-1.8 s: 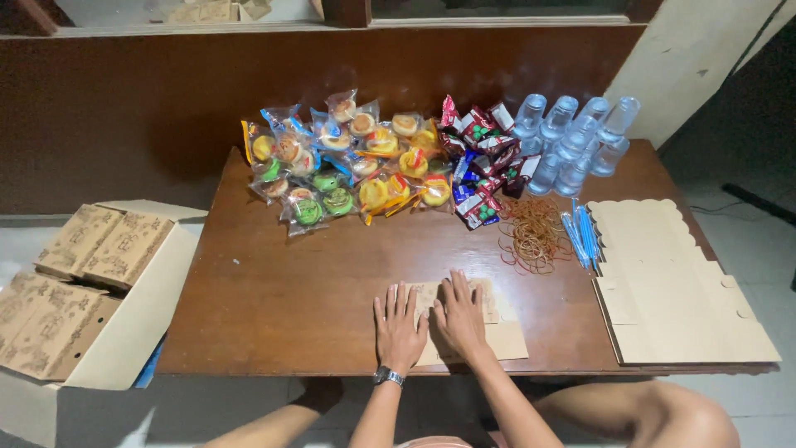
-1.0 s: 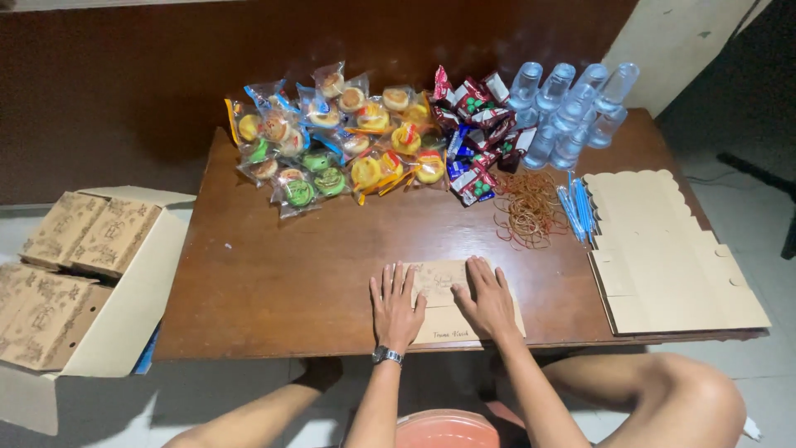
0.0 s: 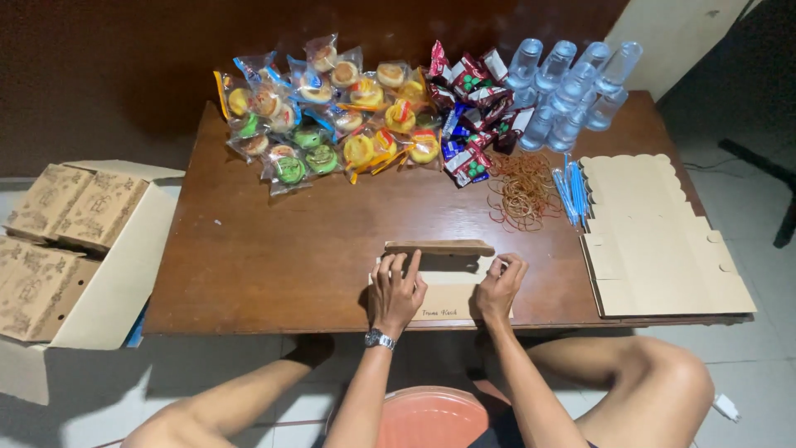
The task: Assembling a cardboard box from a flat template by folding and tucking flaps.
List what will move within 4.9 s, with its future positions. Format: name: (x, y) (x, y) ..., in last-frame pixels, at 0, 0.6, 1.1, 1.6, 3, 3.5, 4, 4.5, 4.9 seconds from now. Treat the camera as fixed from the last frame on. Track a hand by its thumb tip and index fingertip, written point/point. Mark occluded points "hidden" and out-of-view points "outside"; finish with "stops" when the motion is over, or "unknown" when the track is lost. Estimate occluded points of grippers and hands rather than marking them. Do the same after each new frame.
brown cardboard box template: (440, 281) (437, 264) (432, 260) (416, 257) (420, 252) stops
left hand: (415, 275)/(418, 253) (453, 295)/(450, 277) (454, 297)/(445, 284) (444, 320)/(448, 316) (444, 313)/(444, 279) (447, 317)/(447, 292) stops
right hand: (500, 259)/(501, 259) (497, 258)/(493, 260) (487, 258)/(496, 258) (484, 291)/(494, 282) (452, 306)/(458, 292) (453, 308)/(459, 285) (460, 317)/(458, 304) (460, 332)/(459, 326) (474, 305)/(488, 287)

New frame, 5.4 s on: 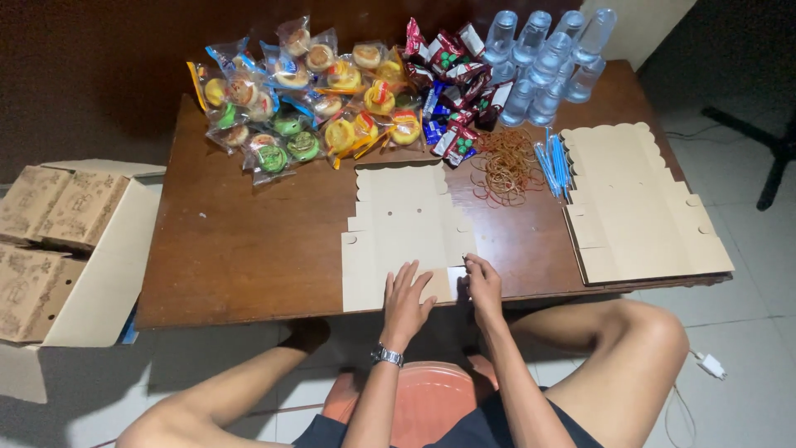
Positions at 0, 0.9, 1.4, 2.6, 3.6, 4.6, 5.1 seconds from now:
left hand: (435, 299)/(432, 274) (437, 299)/(433, 274) (434, 301)/(426, 272) (436, 299)/(426, 267) (435, 298)/(425, 268) (432, 293)/(434, 250) (435, 298)/(433, 249)
right hand: (469, 263)/(468, 257) (461, 259)/(454, 253) (441, 267)/(439, 254) (439, 256)/(441, 236) (444, 298)/(444, 282) (444, 273)/(450, 279) (466, 209)/(464, 205)

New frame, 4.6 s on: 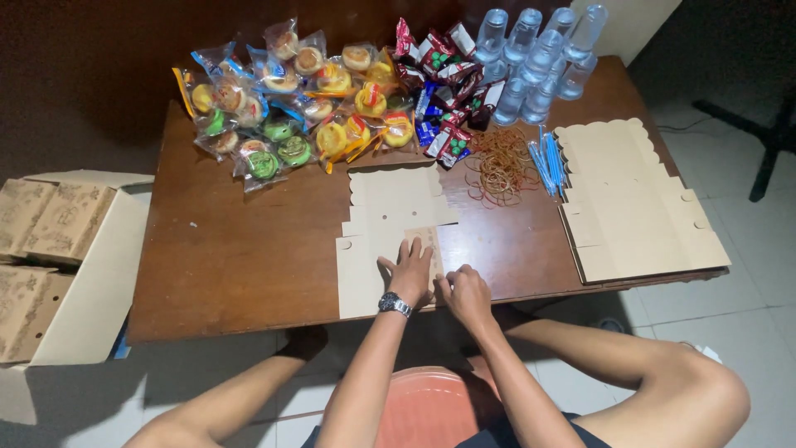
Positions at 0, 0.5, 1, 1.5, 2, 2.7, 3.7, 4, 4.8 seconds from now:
left hand: (430, 297)/(431, 253) (433, 302)/(430, 252) (434, 303)/(430, 253) (433, 303)/(430, 255) (432, 302)/(430, 254) (432, 301)/(429, 252) (378, 308)/(328, 300) (377, 306)/(346, 294) (400, 308)/(387, 286)
right hand: (442, 277)/(448, 283) (462, 211)/(460, 207) (433, 215)/(435, 205) (429, 218)/(429, 203) (434, 223)/(430, 210) (435, 243)/(433, 228) (430, 269)/(423, 254) (424, 272)/(421, 256) (397, 284)/(423, 256)

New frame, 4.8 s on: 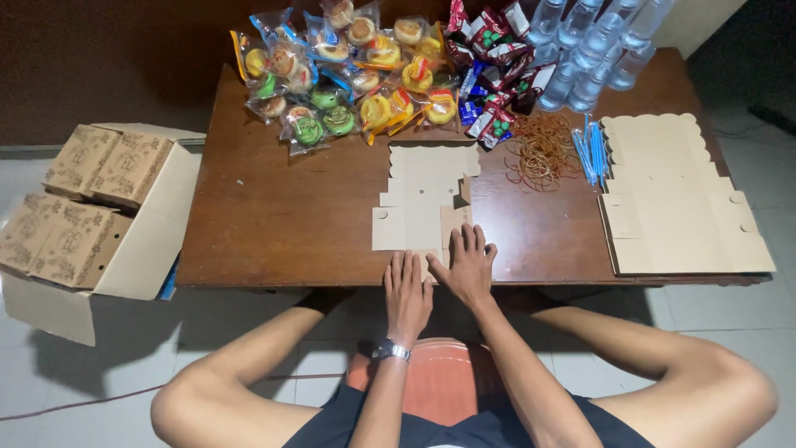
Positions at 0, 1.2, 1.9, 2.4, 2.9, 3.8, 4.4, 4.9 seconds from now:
left hand: (428, 279)/(417, 257) (434, 289)/(414, 266) (417, 250)/(425, 239) (355, 252)/(360, 244) (367, 241)/(375, 233) (396, 266)/(374, 249) (412, 265)/(404, 239) (424, 263)/(418, 240)
right hand: (427, 256)/(453, 232) (427, 254)/(456, 229) (430, 256)/(456, 233) (431, 252)/(436, 229) (388, 252)/(433, 232) (420, 245)/(434, 230) (427, 243)/(436, 230) (433, 239)/(440, 233)

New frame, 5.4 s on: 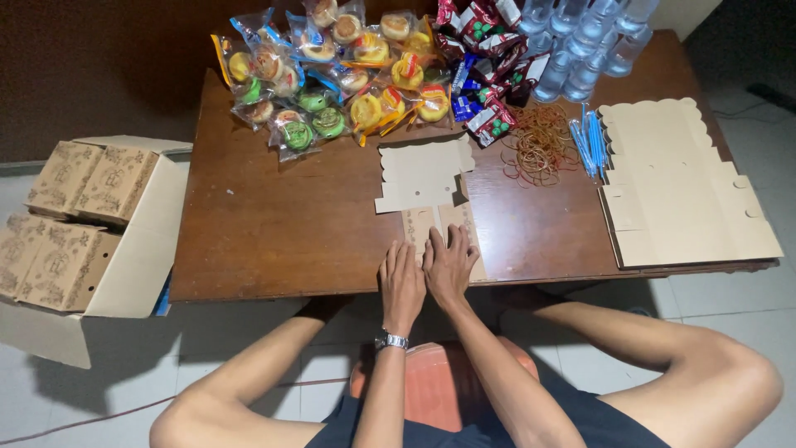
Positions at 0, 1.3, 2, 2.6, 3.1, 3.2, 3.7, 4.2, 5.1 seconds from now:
left hand: (417, 265)/(414, 247) (423, 231)/(414, 212) (419, 259)/(417, 237) (423, 266)/(419, 257) (413, 228)/(390, 211) (413, 229)/(395, 209) (414, 225)/(407, 200) (413, 206)/(401, 185) (412, 223)/(405, 201)

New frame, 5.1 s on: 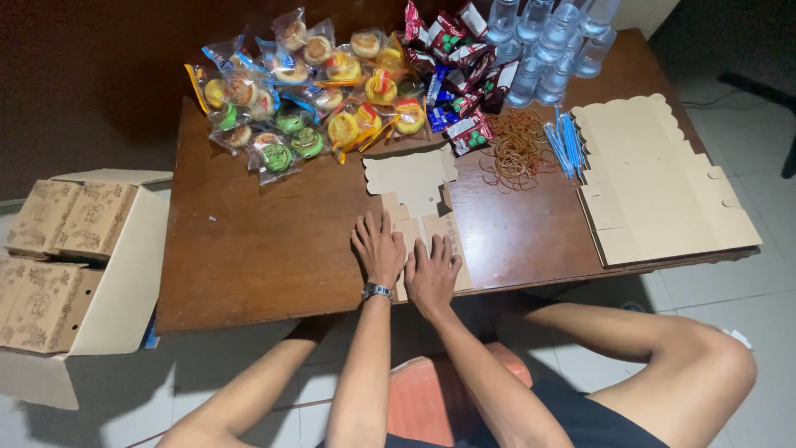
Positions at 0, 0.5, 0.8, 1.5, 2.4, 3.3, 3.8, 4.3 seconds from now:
left hand: (393, 236)/(385, 214) (390, 225)/(389, 224) (385, 205)/(366, 190) (387, 195)/(383, 177) (381, 174)/(377, 160) (389, 199)/(382, 188) stops
right hand: (411, 255)/(418, 241) (412, 256)/(418, 243) (412, 255)/(418, 241) (412, 253)/(417, 240) (412, 253)/(418, 240) (423, 252)/(421, 248) (464, 172)/(463, 163) (448, 169)/(444, 163)

